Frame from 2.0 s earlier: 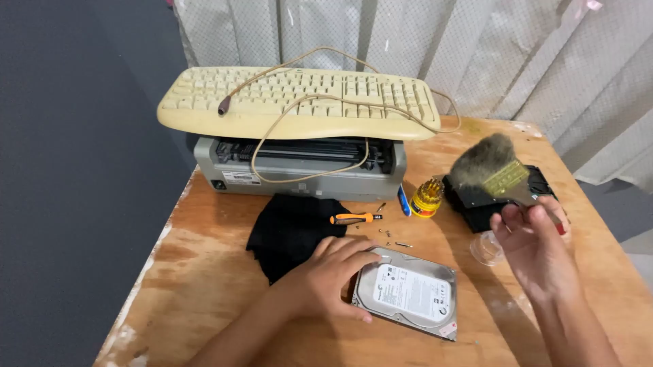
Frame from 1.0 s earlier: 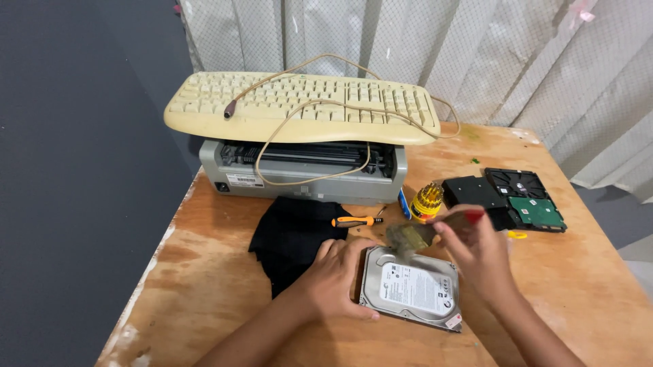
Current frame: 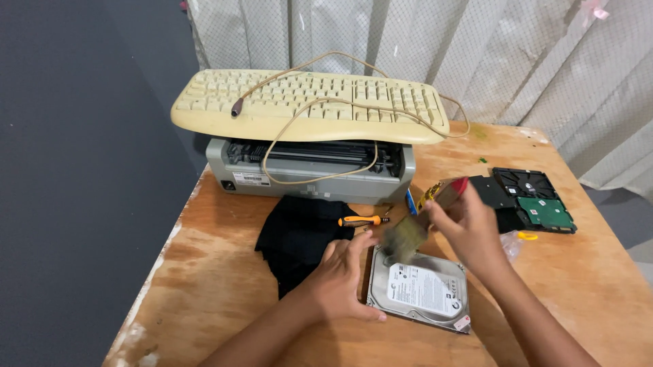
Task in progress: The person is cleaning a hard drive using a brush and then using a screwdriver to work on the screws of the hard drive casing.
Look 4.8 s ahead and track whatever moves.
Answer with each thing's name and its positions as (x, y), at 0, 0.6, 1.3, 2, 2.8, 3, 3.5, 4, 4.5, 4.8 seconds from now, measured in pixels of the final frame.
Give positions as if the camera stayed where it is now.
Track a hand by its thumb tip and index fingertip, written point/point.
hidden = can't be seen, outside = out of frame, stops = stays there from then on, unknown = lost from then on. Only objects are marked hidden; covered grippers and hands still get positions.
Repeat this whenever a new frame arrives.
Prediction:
paintbrush with red-tipped handle: (416, 227) (410, 238) (426, 254) (414, 266) (432, 246) (451, 237) (401, 244) (404, 244) (475, 272) (455, 296)
silver hard drive with white label: (418, 292) (416, 290) (421, 291) (421, 291) (418, 276) stops
black cloth: (300, 236) (300, 236) (323, 232) (289, 240) stops
left hand: (381, 321)/(369, 233) (382, 324)/(367, 230) (333, 255)/(323, 213) (340, 259)/(345, 211) (380, 314)/(374, 230) (380, 316)/(375, 231) (380, 318)/(367, 222) (380, 318)/(368, 224) (381, 314)/(376, 230) (382, 312)/(374, 230)
right hand: (428, 208)/(435, 202) (417, 227)/(424, 218) (446, 236)/(451, 227) (428, 245)/(434, 241) (450, 232)/(457, 225) (468, 224)/(478, 220) (415, 235)/(420, 232) (420, 239)/(427, 234) (502, 281)/(500, 277) (493, 305)/(476, 302)

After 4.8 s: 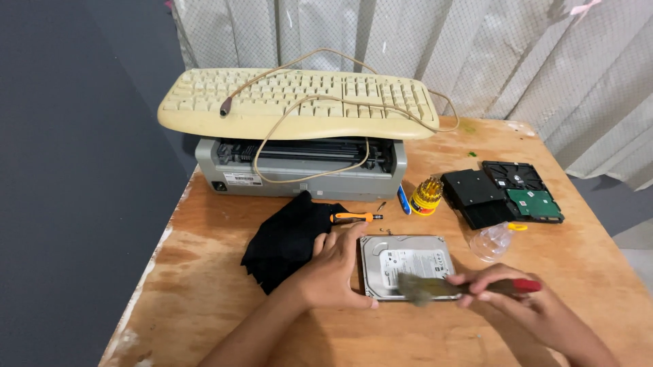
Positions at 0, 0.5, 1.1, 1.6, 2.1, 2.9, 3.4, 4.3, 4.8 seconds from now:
paintbrush with red-tipped handle: (447, 288) (460, 283) (455, 290) (488, 248) (449, 219) (422, 230) (391, 250) (391, 251) (389, 262)
silver hard drive with white label: (407, 267) (409, 267) (407, 267) (408, 269) (406, 272) (405, 275) (397, 282) stops
left hand: (376, 307)/(366, 226) (375, 307)/(367, 225) (374, 308)/(367, 226) (380, 318)/(367, 226) (392, 330)/(369, 244) (391, 333)/(368, 243) (392, 331)/(367, 236) stops
right hand: (484, 295)/(467, 293) (502, 287)/(483, 289) (495, 287)/(483, 290) (513, 226)/(517, 229) (459, 197)/(459, 198) (433, 218)/(434, 215) (398, 250)/(399, 245) (398, 270)/(402, 266) (400, 273)/(400, 268)

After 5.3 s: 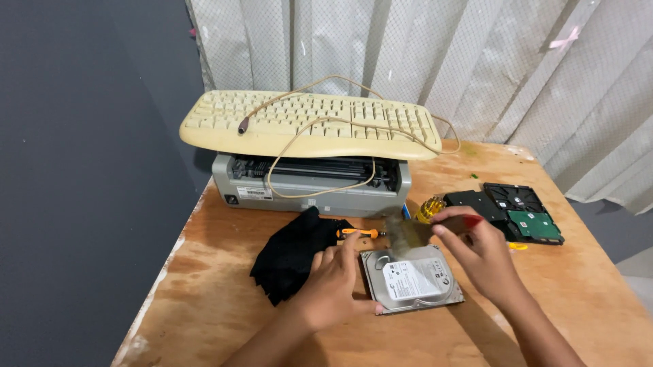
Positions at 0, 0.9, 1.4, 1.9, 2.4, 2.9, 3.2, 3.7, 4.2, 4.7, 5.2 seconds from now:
paintbrush with red-tipped handle: (418, 231) (372, 243) (375, 245) (375, 259) (383, 250) (387, 249) (405, 237) (397, 252) (381, 248) (433, 230) (440, 237)
silver hard drive with white label: (412, 278) (398, 282) (399, 282) (401, 281) (401, 283) (400, 283) (406, 281) (405, 282) (400, 286) (413, 282) (413, 281)
left hand: (382, 313)/(359, 233) (382, 313)/(345, 230) (382, 313)/(344, 230) (382, 314)/(342, 226) (383, 313)/(344, 227) (383, 314)/(343, 227) (384, 313)/(345, 227) (383, 314)/(345, 227) (383, 315)/(345, 228) (384, 317)/(357, 227) (390, 322)/(374, 234)
right hand: (436, 230)/(434, 220) (383, 252)/(383, 242) (396, 269)/(387, 260) (395, 286)/(384, 279) (399, 268)/(395, 264) (400, 269)/(398, 263) (418, 248)/(417, 238) (411, 261)/(409, 251) (392, 262)/(392, 249) (450, 233)/(449, 225) (446, 239)/(448, 231)

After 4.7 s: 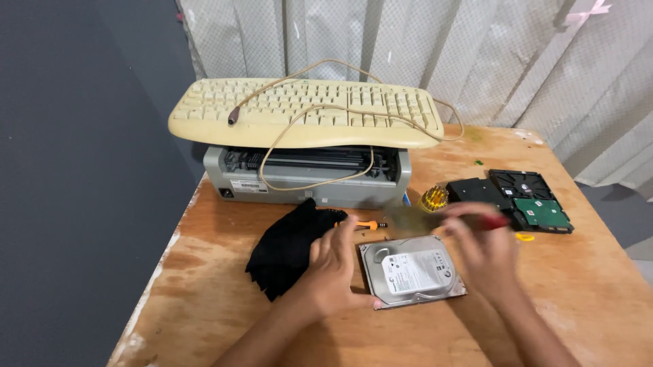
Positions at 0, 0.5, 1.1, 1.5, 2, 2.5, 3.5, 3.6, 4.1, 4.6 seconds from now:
paintbrush with red-tipped handle: (431, 220) (439, 228) (458, 242) (479, 291) (486, 289) (483, 290) (478, 305) (480, 297) (476, 288) (476, 288)
orange and black screwdriver: (363, 224) (363, 224) (363, 224) (363, 224) (363, 224) (363, 224) (374, 220) (371, 217) (369, 227) (371, 235)
left hand: (382, 308)/(354, 216) (388, 313)/(372, 223) (387, 313)/(372, 225) (389, 312)/(374, 225) (387, 313)/(376, 224) (387, 313)/(374, 227) (354, 227)/(374, 217) (371, 222)/(378, 211) (370, 235)/(371, 223) (372, 243)/(374, 230)
right hand: (450, 222)/(449, 214) (446, 228)/(448, 219) (469, 246)/(470, 236) (499, 305)/(502, 299) (505, 298)/(509, 289) (466, 251)/(478, 233) (457, 260)/(464, 247) (457, 257)/(464, 241) (423, 211)/(437, 176) (424, 211)/(436, 186)

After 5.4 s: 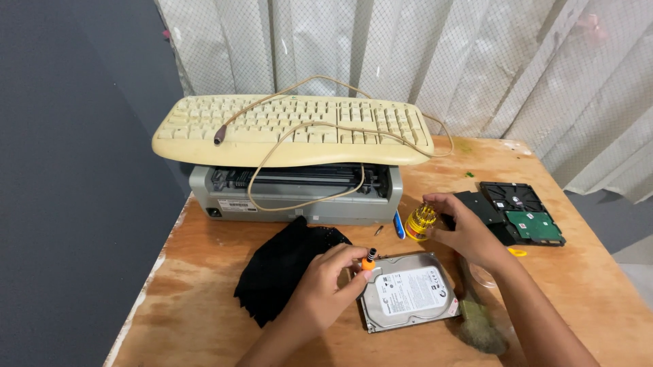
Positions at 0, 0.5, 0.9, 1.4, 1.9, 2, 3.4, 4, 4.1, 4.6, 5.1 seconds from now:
orange and black screwdriver: (367, 264) (364, 262) (364, 263) (359, 258) (353, 252) (352, 252) (354, 253) (351, 248) stops
small silver screwdriver bit: hidden hidden hidden hidden hidden hidden hidden (416, 207) (387, 224) (368, 244) (370, 245)
left hand: (369, 272)/(370, 257) (365, 270)/(365, 254) (365, 270)/(366, 254) (360, 266)/(362, 251) (354, 260)/(359, 250) (354, 260)/(357, 250) (355, 262)/(356, 251) (351, 257)/(353, 245) stops
right hand: (427, 232)/(424, 201) (427, 225)/(427, 196) (430, 223)/(423, 196) (431, 223)/(423, 196) (435, 228)/(423, 192) (429, 231)/(427, 192) (427, 221)/(428, 197) (424, 209)/(421, 202) (393, 225)/(388, 221) (390, 243)/(385, 243) (402, 240)/(389, 233)

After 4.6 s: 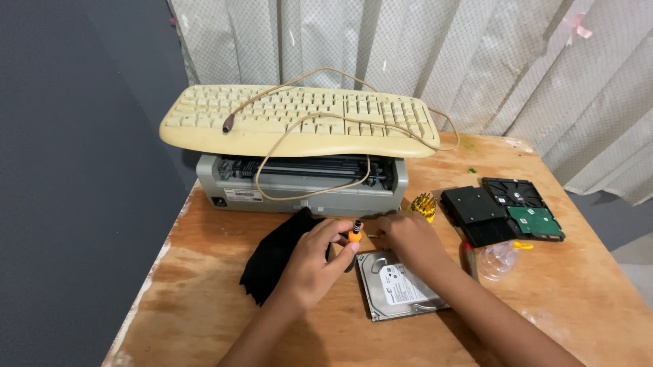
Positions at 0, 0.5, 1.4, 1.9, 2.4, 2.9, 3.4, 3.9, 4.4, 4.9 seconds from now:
small metal screwdriver bit: (384, 222) (384, 223) (434, 198) (430, 200) hidden hidden hidden hidden hidden hidden
right hand: (393, 236)/(389, 235) (405, 233)/(393, 225) (439, 202)/(435, 200) (439, 206)/(434, 196) (421, 206)/(430, 200) (421, 209)/(436, 208) (431, 210)/(420, 207) (440, 220)/(436, 211) (435, 219)/(439, 214) (441, 215)/(440, 214)

